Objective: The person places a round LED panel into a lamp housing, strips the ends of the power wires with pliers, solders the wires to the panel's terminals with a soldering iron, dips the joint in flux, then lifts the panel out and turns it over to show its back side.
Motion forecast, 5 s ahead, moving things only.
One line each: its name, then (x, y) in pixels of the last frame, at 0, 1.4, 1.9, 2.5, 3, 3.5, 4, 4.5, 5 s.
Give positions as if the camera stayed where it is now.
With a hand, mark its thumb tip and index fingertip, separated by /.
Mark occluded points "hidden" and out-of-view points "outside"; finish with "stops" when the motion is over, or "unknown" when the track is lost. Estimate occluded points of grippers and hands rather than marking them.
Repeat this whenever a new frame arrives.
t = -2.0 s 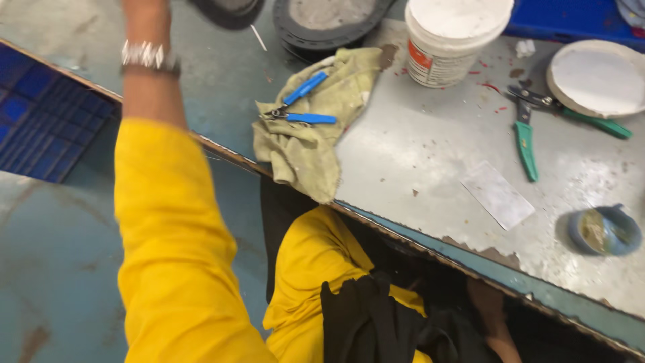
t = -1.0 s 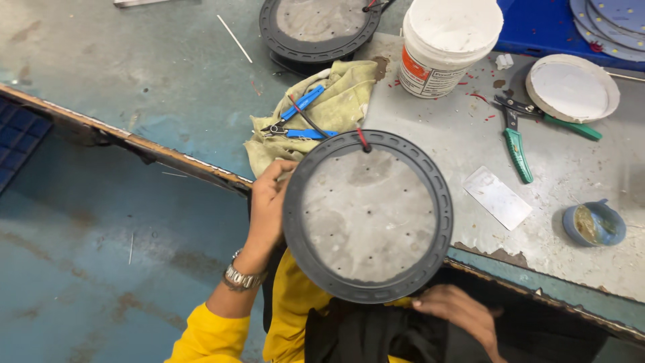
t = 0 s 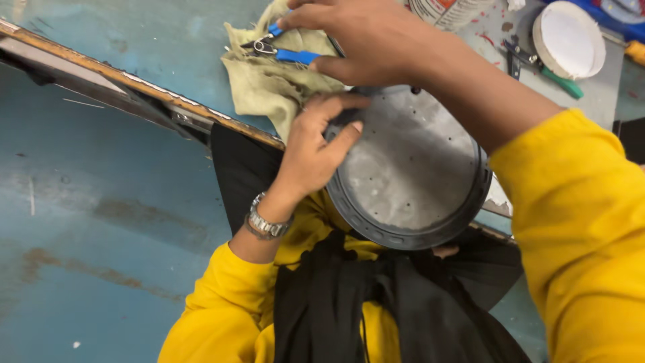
round black lamp housing: (408, 161) hidden hidden (384, 175) (422, 166) (425, 168) (429, 169) (430, 165) (431, 163)
blue-handled cutting pliers: (279, 45) (469, 151) (445, 145) (477, 174) (531, 112) (488, 91) (491, 90) (491, 77) (489, 71)
right hand: (333, 65)/(302, 22) (514, 191)/(520, 136) (476, 184)/(493, 142) (502, 205)/(517, 146) (538, 133)/(522, 91) (500, 109)/(473, 91) (501, 110)/(469, 90) (499, 96)/(467, 76) (510, 88)/(463, 61)

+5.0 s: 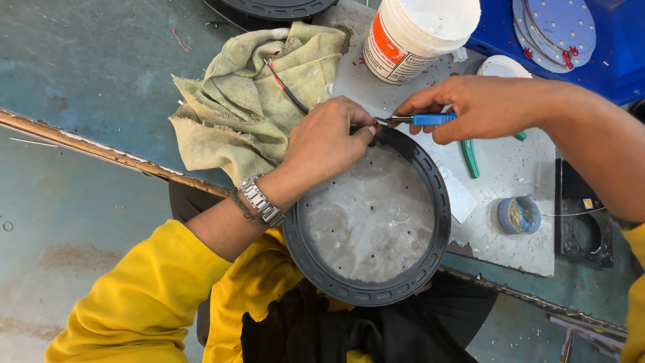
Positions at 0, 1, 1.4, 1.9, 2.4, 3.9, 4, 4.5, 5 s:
blue-handled cutting pliers: (421, 120) (417, 115) (419, 115) (422, 118) (428, 120) (427, 130) (428, 130) (439, 105) (426, 123)
right hand: (434, 142)/(393, 114) (432, 133)/(394, 115) (429, 135)/(391, 116) (436, 136)/(397, 122) (439, 140)/(403, 127) (433, 153)/(400, 135) (433, 152)/(400, 135) (441, 132)/(412, 115) (431, 145)/(399, 127)

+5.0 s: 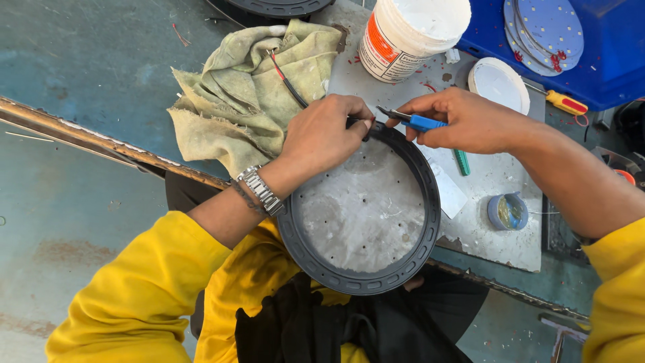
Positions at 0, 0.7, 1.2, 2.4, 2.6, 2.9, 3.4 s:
round black lamp housing: (359, 207) (360, 208) (360, 209) (360, 206) (360, 205) (357, 207) (342, 211)
blue-handled cutting pliers: (416, 121) (418, 126) (419, 125) (420, 98) (421, 111) (396, 117) (403, 124)
left hand: (366, 124)/(366, 122) (368, 130)/(366, 126) (369, 133)/(368, 130) (369, 125)/(364, 125) (364, 127)/(364, 121) (350, 130)/(358, 101) (339, 137)/(350, 114)
right hand: (421, 142)/(391, 125) (429, 147)/(391, 132) (431, 146)/(392, 134) (422, 121)/(400, 103) (413, 125)/(409, 97) (393, 131)/(388, 103) (401, 135)/(402, 108)

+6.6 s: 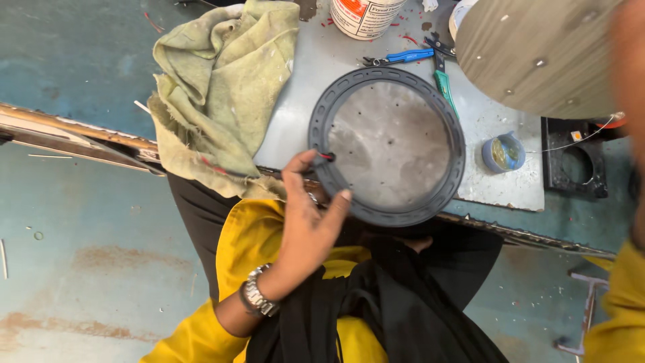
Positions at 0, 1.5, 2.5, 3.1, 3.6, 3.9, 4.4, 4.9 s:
round white LED panel: (539, 50) (400, 148) (433, 133) (429, 137) (424, 138) (421, 139) (409, 140) (398, 149)
left hand: (347, 192)/(313, 147) (365, 189)/(346, 136) (334, 168)/(346, 152) (345, 162)/(358, 152) (347, 163)/(357, 156) (347, 164)/(358, 157) (319, 174)/(312, 133) (327, 175)/(329, 159)
right hand: (557, 38)/(585, 33) (410, 139)/(415, 77) (451, 73)/(440, 67) (437, 78)/(426, 71) (431, 79)/(421, 71) (428, 81)/(420, 72) (415, 84)/(406, 73) (403, 94)/(401, 79)

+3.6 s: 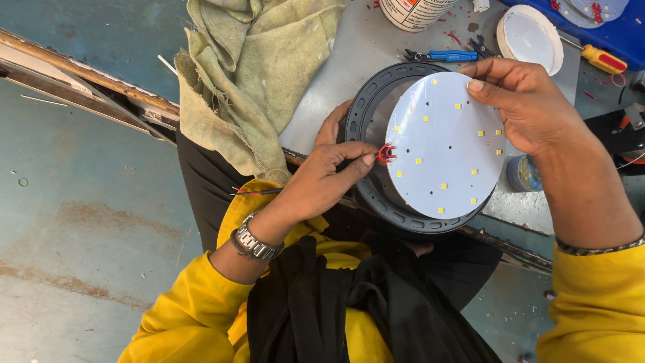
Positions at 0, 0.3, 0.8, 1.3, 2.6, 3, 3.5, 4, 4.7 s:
round white LED panel: (444, 145) (441, 145) (431, 143) (425, 150) (436, 150) stops
left hand: (372, 161)/(381, 155) (372, 162)/(382, 156) (342, 168)/(341, 124) (350, 171)/(354, 154) (345, 160)/(339, 158) (352, 180)/(347, 178) (319, 157)/(326, 149) (351, 162)/(350, 159) (343, 175)/(342, 163)
right hand: (469, 86)/(460, 76) (466, 87)/(458, 77) (452, 88)/(444, 76) (439, 97)/(439, 81) (403, 191)/(404, 153) (404, 190)/(407, 153) (403, 188)/(406, 151) (401, 190)/(405, 152) (404, 195)/(413, 160)

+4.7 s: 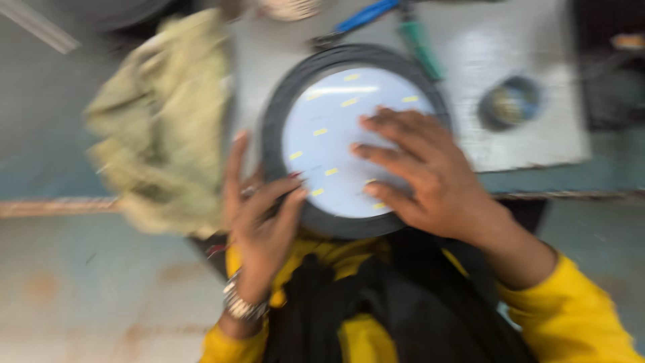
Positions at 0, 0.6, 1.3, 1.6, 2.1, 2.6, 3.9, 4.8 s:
small blue flux cup: (511, 103) (511, 103) (390, 155) (346, 154) (335, 158) (336, 162) (558, 94) (544, 94)
left hand: (303, 190)/(294, 180) (272, 186)/(264, 185) (285, 194)/(283, 187) (306, 177)/(300, 176) (312, 173)/(305, 176) stops
right hand: (368, 188)/(361, 148) (476, 146)/(570, 56) (381, 191)/(443, 102) (358, 181)/(377, 99) (353, 181)/(352, 116) (352, 182)/(350, 121) (519, 125)/(571, 77) (518, 127)/(552, 86)

